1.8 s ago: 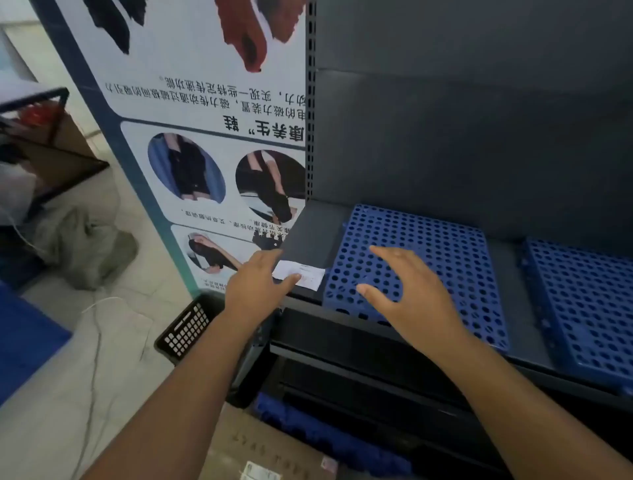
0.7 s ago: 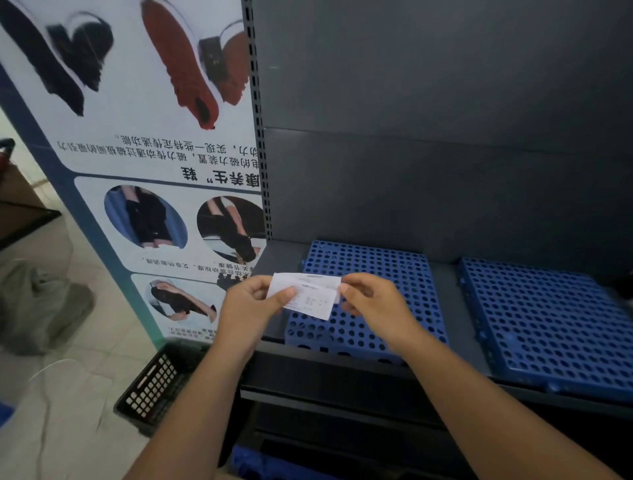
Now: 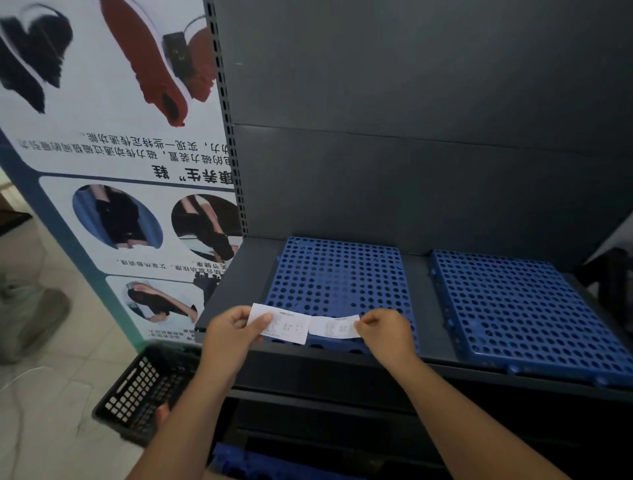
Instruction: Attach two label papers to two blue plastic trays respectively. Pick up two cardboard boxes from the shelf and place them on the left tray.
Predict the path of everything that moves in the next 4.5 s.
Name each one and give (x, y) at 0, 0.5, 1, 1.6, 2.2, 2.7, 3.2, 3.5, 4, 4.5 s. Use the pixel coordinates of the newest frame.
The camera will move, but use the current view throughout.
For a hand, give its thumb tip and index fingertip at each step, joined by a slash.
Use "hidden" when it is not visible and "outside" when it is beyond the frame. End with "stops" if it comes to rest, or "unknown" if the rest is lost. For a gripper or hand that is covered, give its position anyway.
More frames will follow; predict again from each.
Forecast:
white label paper: (280, 324) (300, 323) (420, 320) (553, 335) (541, 349) stops
left hand: (268, 317)/(268, 316) (286, 315)/(286, 314) (408, 309)/(406, 308) (462, 341)/(459, 341) (478, 354)/(473, 351) outside outside outside outside outside
right hand: (358, 321)/(360, 334) (360, 310)/(365, 305) (457, 324)/(460, 331) (588, 335)/(600, 351) (577, 342)/(587, 353) outside unknown

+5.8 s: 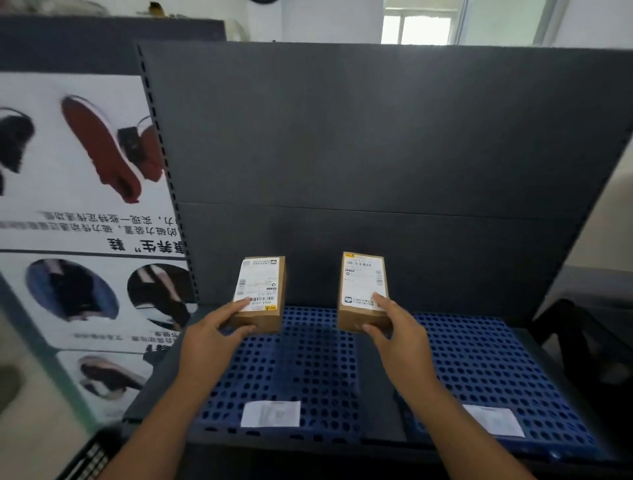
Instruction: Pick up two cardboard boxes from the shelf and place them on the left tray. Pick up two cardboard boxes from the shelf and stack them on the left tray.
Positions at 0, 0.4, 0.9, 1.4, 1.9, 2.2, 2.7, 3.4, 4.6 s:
flat labelled cardboard box: (259, 293) (252, 310) (254, 325) stops
flat labelled cardboard box: (362, 291) (322, 309) (318, 326) stops
left hand: (254, 334)/(249, 303) (248, 340)/(245, 314) (251, 346)/(244, 310) (457, 368)/(449, 318) unknown
right hand: (367, 329)/(376, 297) (325, 341)/(332, 313) (324, 342)/(334, 306) (554, 430)/(583, 383) unknown

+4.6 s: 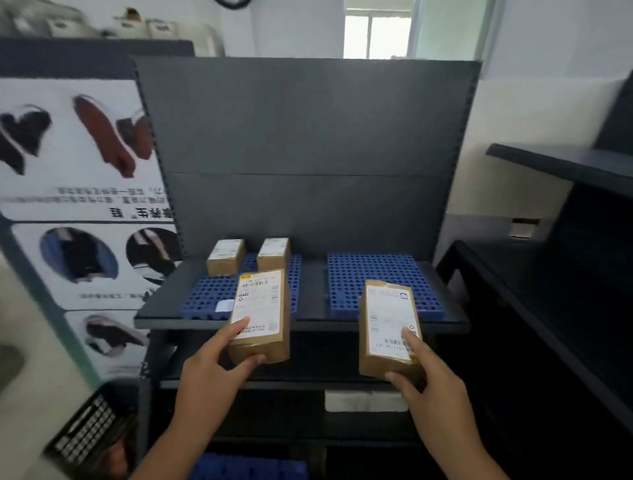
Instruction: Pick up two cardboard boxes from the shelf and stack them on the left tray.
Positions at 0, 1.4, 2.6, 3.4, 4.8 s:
flat labelled cardboard box: (260, 315) (218, 229) (222, 240) stops
flat labelled cardboard box: (390, 329) (273, 225) (267, 238) stops
left hand: (264, 365)/(254, 325) (218, 248)/(213, 230) (217, 249)/(212, 227) (344, 251)/(346, 227) unknown
right hand: (389, 382)/(400, 330) (272, 242)/(280, 222) (271, 248)/(283, 225) (387, 267)/(419, 244) unknown

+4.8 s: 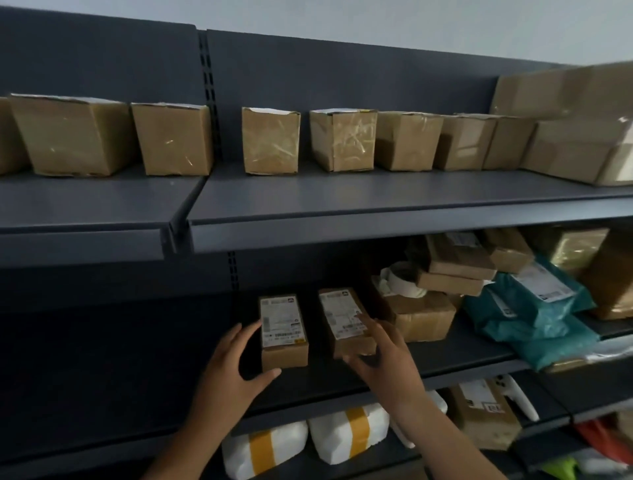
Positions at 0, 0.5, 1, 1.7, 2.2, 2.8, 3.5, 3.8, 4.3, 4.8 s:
flat labelled cardboard box: (283, 331) (286, 327) (283, 337) outside hidden hidden hidden hidden hidden hidden
flat labelled cardboard box: (346, 322) (343, 317) (348, 321) (146, 426) hidden hidden hidden hidden hidden hidden
left hand: (278, 372)/(261, 321) (294, 360)/(286, 322) (291, 375)/(282, 334) outside unknown
right hand: (347, 357)/(361, 312) (350, 352)/(358, 312) (360, 353)/(358, 320) (197, 474)/(177, 431) unknown

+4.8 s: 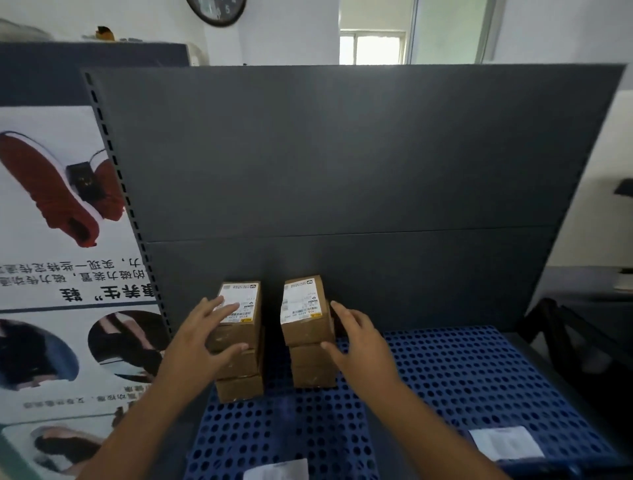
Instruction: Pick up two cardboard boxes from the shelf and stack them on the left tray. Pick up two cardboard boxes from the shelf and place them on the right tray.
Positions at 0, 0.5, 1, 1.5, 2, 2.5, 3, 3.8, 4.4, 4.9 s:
tall cardboard box with printed end: hidden hidden hidden hidden hidden hidden hidden hidden (486, 339) (441, 314)
tall taped cardboard box: hidden hidden hidden hidden hidden hidden hidden hidden outside (554, 323)
left hand: (250, 347)/(239, 304) (373, 342)/(362, 291) outside unknown
right hand: (323, 339)/(335, 297) (441, 355)/(466, 306) unknown

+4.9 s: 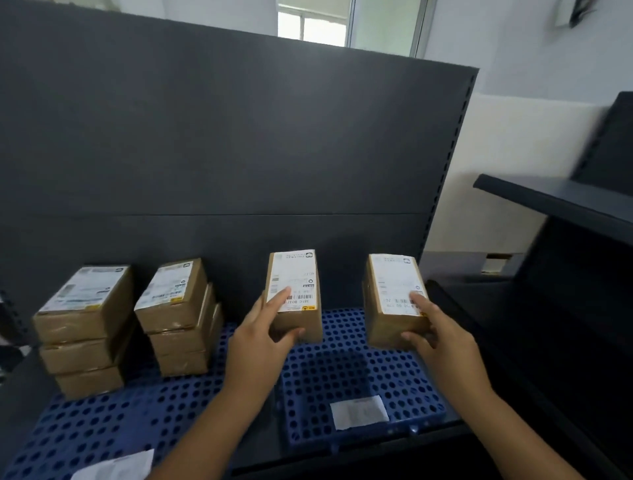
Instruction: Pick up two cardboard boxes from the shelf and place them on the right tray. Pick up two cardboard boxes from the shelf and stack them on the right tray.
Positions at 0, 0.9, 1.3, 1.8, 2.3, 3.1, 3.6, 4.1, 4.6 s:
tall cardboard box with printed end: (294, 294) (317, 314) stops
tall taped cardboard box: (395, 300) (374, 307) stops
left hand: (301, 330)/(290, 286) (332, 335)/(319, 299) (353, 342)/(341, 301) outside unknown
right hand: (407, 340)/(412, 295) (380, 331)/(380, 297) (412, 333)/(422, 295) outside unknown

